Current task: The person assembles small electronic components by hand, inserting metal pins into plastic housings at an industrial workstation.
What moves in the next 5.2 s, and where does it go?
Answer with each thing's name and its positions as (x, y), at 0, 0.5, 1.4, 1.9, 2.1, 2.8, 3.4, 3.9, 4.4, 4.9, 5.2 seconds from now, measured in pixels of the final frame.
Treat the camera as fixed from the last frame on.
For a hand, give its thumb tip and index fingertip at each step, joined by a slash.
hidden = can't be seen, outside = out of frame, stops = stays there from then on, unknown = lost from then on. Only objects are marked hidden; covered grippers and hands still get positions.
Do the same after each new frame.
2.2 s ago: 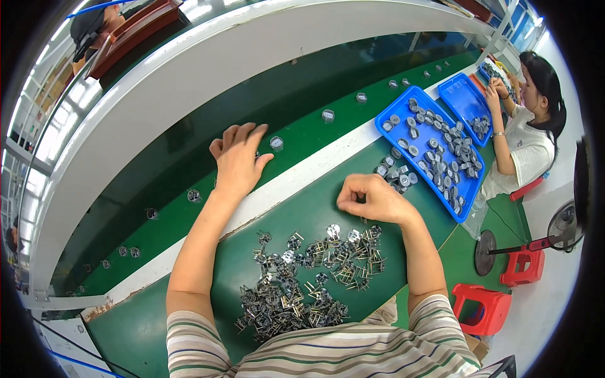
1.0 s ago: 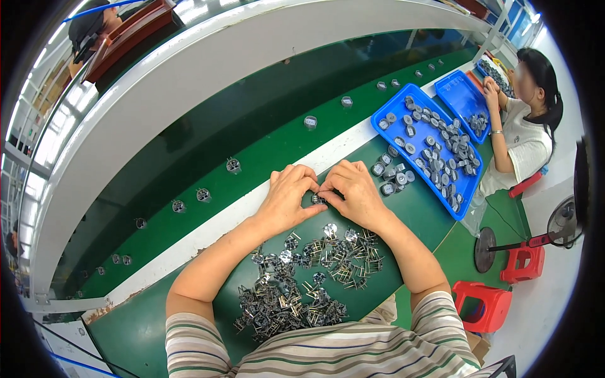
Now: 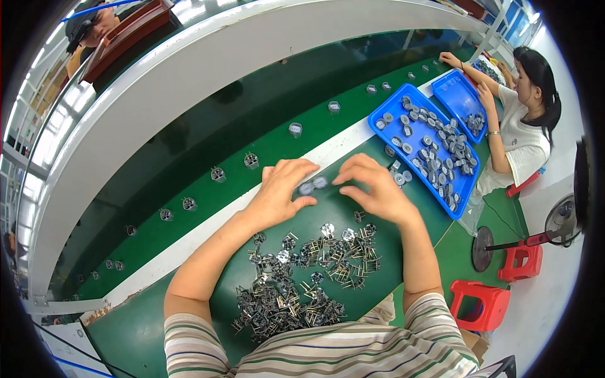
grey plastic housing: (320, 182) (309, 181) (323, 197) (305, 196) (311, 192) (240, 162) (203, 184) stops
grey plastic housing: (306, 188) (295, 188) (303, 198) (303, 198) (299, 200) (284, 205) stops
grey plastic housing: (295, 129) (295, 129) (295, 129) (295, 129) (295, 129) (295, 129) (305, 175) (318, 190) (311, 183) (270, 168) (240, 157)
metal pin insert: hidden (334, 196) (337, 194) (307, 194) (313, 191) (241, 160) (232, 166) (232, 166) (232, 166) hidden hidden
metal pin insert: hidden hidden hidden hidden hidden (335, 195) (342, 181) (321, 186) (313, 181) (269, 165) (240, 155)
left hand: (313, 199)/(319, 170) (311, 190)/(305, 173) (318, 207)/(314, 193) (319, 207)/(314, 192) (321, 208)/(314, 194) (244, 174)/(237, 162) (299, 188)/(299, 174) (313, 205)/(310, 187) (310, 199)/(306, 183) (274, 173)/(265, 154) (287, 204)/(297, 194)
right hand: (346, 191)/(339, 184) (336, 197)/(337, 192) (336, 192)/(338, 188) (323, 193)/(330, 190) (325, 194)/(330, 190) (336, 191)/(340, 190) (334, 186)/(338, 184) (317, 192)/(322, 188) (318, 190)/(322, 183) (333, 233)/(330, 226) (327, 199)/(329, 195)

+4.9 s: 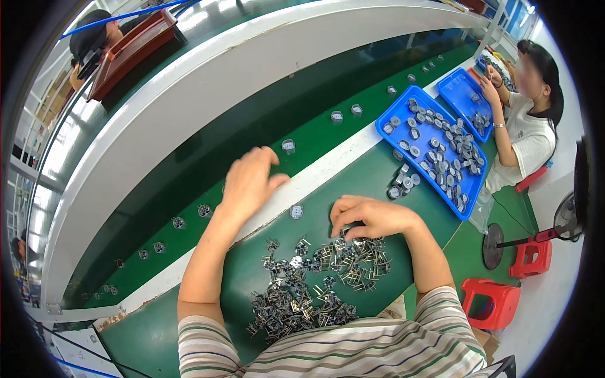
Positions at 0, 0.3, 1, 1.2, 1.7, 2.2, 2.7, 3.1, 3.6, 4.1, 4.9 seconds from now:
grey plastic housing: (296, 212) (296, 212) (322, 216) (326, 209) (327, 207) (326, 208) (325, 208) (324, 205) (247, 177) stops
grey plastic housing: (280, 183) (252, 175) stops
grey plastic housing: (288, 146) (288, 146) (288, 146) (288, 146) (288, 146) (288, 146) (288, 146) (288, 146) (296, 170) (304, 196) (324, 205)
metal pin insert: (280, 182) (252, 173) (252, 173) (252, 173) (252, 173) (252, 173) (252, 173) (252, 173) hidden hidden hidden
metal pin insert: hidden hidden (346, 201) (347, 197) (328, 206) (327, 207) (324, 207) (325, 204) (247, 175) stops
metal pin insert: hidden hidden hidden hidden hidden hidden hidden hidden hidden (336, 205) (323, 203)
left hand: (284, 181)/(275, 163) (298, 210)/(307, 201) (323, 229)/(323, 214) (329, 221)/(324, 200) (328, 217)/(322, 201) (328, 219)/(322, 204) (328, 219)/(321, 203) (325, 215)/(325, 199) (270, 173)/(258, 153) (302, 202)/(308, 186) (324, 215)/(319, 198)
right hand: (344, 238)/(340, 231) (336, 204)/(338, 200) (342, 198)/(345, 193) (343, 193)/(349, 189) (331, 203)/(336, 199) (329, 204)/(334, 200) (332, 203)/(337, 201) (336, 211)/(337, 200) (338, 247)/(337, 240) (339, 202)/(342, 198) (326, 201)/(330, 198)

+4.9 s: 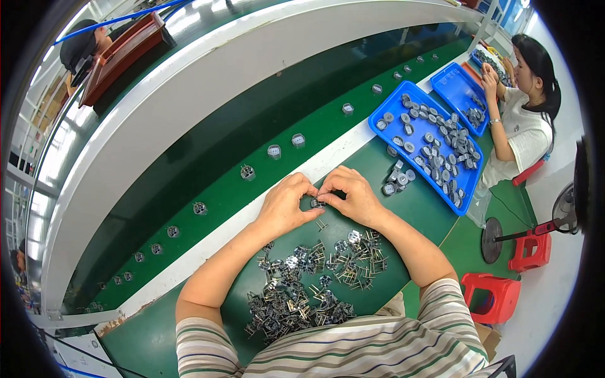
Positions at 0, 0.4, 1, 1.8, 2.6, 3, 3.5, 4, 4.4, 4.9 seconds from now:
grey plastic housing: (247, 172) (247, 172) (247, 172) (247, 172) (237, 193) (232, 203) (312, 207) stops
grey plastic housing: (317, 203) (310, 202) (209, 183) hidden (185, 206) stops
metal pin insert: (319, 201) (314, 201) (213, 182) hidden hidden hidden hidden hidden hidden hidden
metal pin insert: (321, 225) (321, 225) (327, 192) (329, 202) (326, 199) (326, 199) (326, 199) (327, 199) (326, 200) (316, 204)
left hand: (320, 213)/(314, 197) (318, 211)/(312, 197) (213, 194)/(208, 181) (231, 167)/(230, 152) (239, 211)/(242, 191) (249, 199)/(245, 194) (319, 221)/(311, 194) (319, 221)/(313, 193) (318, 214)/(312, 197) (319, 216)/(313, 198)
right hand: (321, 200)/(325, 196) (321, 202)/(325, 196) (326, 204)/(330, 198) (331, 197)/(330, 187) (327, 203)/(327, 194) (348, 171)/(346, 164) (328, 202)/(327, 195) (333, 206)/(336, 201) (327, 197)/(330, 192) (320, 201)/(324, 197)

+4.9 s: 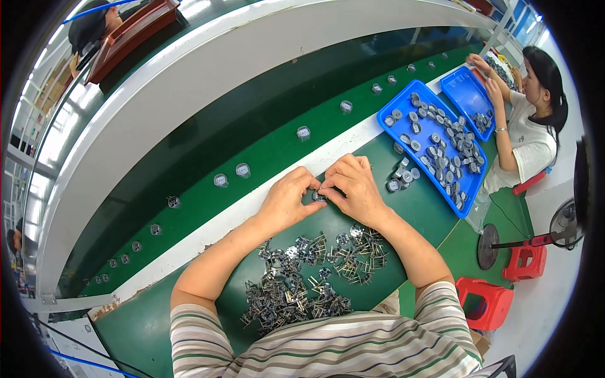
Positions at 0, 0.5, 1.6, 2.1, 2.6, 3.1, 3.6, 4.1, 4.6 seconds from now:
grey plastic housing: (319, 197) (290, 167) (248, 163) stops
grey plastic housing: (220, 180) (220, 180) (235, 187) (312, 197) (309, 198) (307, 198) stops
grey plastic housing: (243, 170) (243, 170) (250, 181) (336, 191) (331, 193) (329, 194) (217, 147) (185, 199) (159, 225)
grey plastic housing: (303, 133) (303, 133) (303, 133) (303, 133) (303, 133) (303, 133) (303, 133) (303, 133) (250, 172)
metal pin insert: (320, 195) (292, 165) (248, 158) hidden hidden hidden hidden hidden hidden
metal pin insert: hidden hidden (358, 177) (336, 188) (324, 193) (322, 193) (217, 147) (184, 197) hidden
left hand: (322, 207)/(316, 189) (294, 175)/(288, 163) (258, 192)/(249, 175) (330, 209)/(323, 187) (331, 208)/(322, 186) (326, 204)/(321, 186) (220, 156)/(213, 144) (190, 207)/(183, 191) (247, 180)/(247, 163)
right hand: (324, 193)/(328, 189) (356, 168)/(362, 158) (360, 171)/(362, 168) (339, 182)/(342, 177) (328, 190)/(335, 187) (327, 189)/(330, 182) (334, 189)/(336, 183) (329, 228)/(327, 221) (338, 192)/(342, 183)

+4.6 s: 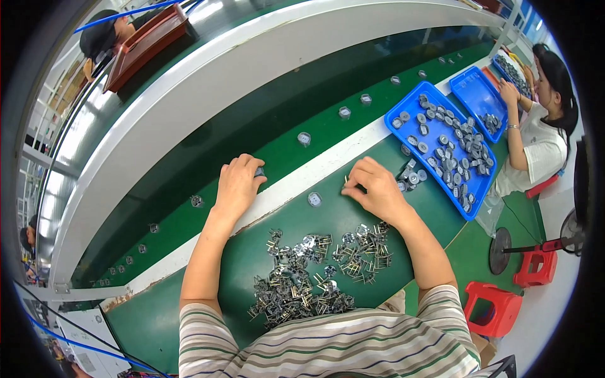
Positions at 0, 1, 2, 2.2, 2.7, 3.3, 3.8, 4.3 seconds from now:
grey plastic housing: (314, 199) (314, 199) (358, 194) (376, 176) stops
grey plastic housing: (259, 172) (329, 189) (248, 158) (245, 160) (234, 170) stops
grey plastic housing: (303, 139) (303, 139) (303, 139) (303, 139) (318, 182) (320, 184) (328, 198) (284, 162)
metal pin insert: (346, 182) (330, 187) (249, 157) (246, 159) (234, 168) stops
metal pin insert: hidden hidden hidden hidden (332, 206) (342, 199) (329, 197) (285, 160)
left hand: (260, 180)/(260, 163) (331, 200)/(324, 183) (255, 168)/(244, 155) (272, 162)/(274, 137) (318, 190)/(319, 176) (325, 195)/(318, 178) (333, 209)/(328, 191) (291, 170)/(282, 159)
right hand: (346, 192)/(350, 184) (332, 187)/(335, 183) (352, 205)/(349, 195) (335, 230)/(330, 222) (333, 200)/(332, 198) (342, 201)/(342, 196) (336, 193)/(341, 190) (377, 178)/(376, 161)

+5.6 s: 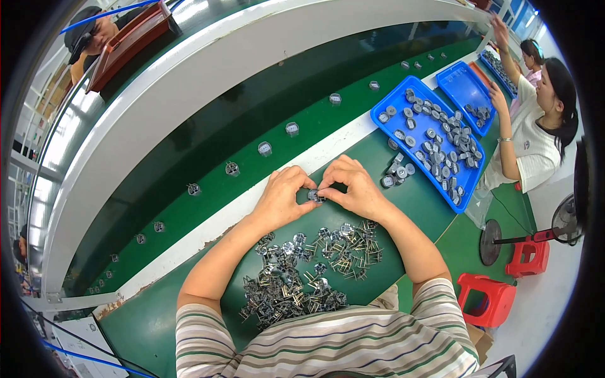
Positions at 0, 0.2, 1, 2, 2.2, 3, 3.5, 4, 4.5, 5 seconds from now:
grey plastic housing: (315, 196) (313, 196) (198, 197) (165, 221) stops
grey plastic housing: (265, 148) (265, 148) (265, 148) (305, 191) (303, 192) (310, 200) (309, 201) (236, 167) (218, 175) (201, 184)
grey plastic housing: (292, 129) (292, 129) (292, 129) (292, 129) (292, 129) (292, 129) (292, 129) (292, 129) (236, 166) (305, 203)
metal pin insert: hidden hidden hidden (331, 190) (335, 183) (311, 198) (310, 200) (237, 166) (219, 174) (201, 182)
left hand: (316, 207)/(311, 190) (317, 206)/(311, 190) (209, 203)/(201, 192) (310, 203)/(306, 183) (307, 203)/(302, 184) (317, 210)/(308, 193) (317, 210)/(309, 193) (244, 176)/(237, 164) (246, 173)/(239, 166) (308, 215)/(305, 199)
right hand: (323, 194)/(326, 189) (319, 191)/(323, 187) (331, 243)/(331, 232) (331, 191)/(326, 184) (337, 183)/(335, 172) (317, 194)/(320, 189) (315, 197)/(321, 192) (321, 239)/(313, 234) (323, 196)/(325, 196) (313, 201)/(317, 196)

